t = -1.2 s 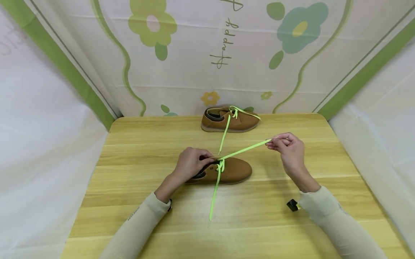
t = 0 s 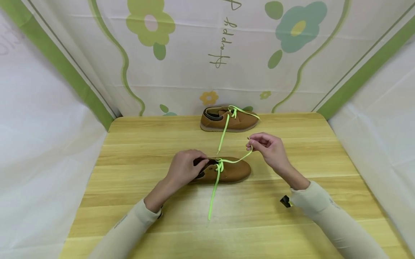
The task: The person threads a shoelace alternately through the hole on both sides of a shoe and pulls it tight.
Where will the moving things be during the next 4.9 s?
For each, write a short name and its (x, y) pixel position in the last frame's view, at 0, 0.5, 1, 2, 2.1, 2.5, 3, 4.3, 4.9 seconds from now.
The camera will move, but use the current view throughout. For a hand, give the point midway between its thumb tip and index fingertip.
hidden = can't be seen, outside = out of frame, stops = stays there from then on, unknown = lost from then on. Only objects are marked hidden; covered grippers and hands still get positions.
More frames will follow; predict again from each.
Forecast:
neon green shoelace: (222, 165) (222, 165) (220, 167) (216, 180) (217, 180) (217, 182) (217, 182) (220, 167) (222, 168)
left hand: (208, 162) (208, 174) (207, 175) (209, 177) (209, 177) (208, 175) stops
right hand: (250, 141) (237, 149) (225, 157) (216, 166) (215, 167) (213, 168) (212, 168) (233, 163) (259, 165)

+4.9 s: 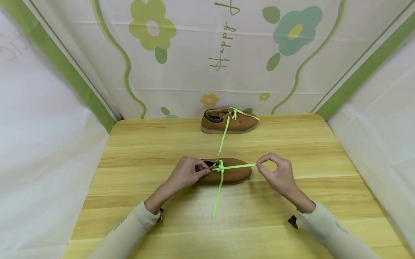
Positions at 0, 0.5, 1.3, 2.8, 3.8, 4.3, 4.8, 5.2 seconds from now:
neon green shoelace: (223, 168) (223, 168) (219, 177) (219, 171) (219, 170) (216, 168) (213, 169) (213, 169)
left hand: (209, 174) (209, 174) (209, 173) (206, 164) (209, 161) stops
right hand: (259, 165) (260, 165) (226, 194) (212, 219) (218, 193) (222, 167) (218, 166) (217, 165)

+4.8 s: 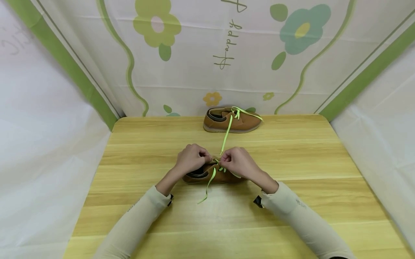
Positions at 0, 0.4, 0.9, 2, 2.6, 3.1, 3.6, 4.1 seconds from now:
neon green shoelace: (216, 169) (216, 169) (216, 171) (223, 168) (220, 164) stops
right hand: (221, 166) (220, 165) (219, 163) (212, 161) (237, 141) (256, 138) (262, 144) (257, 158)

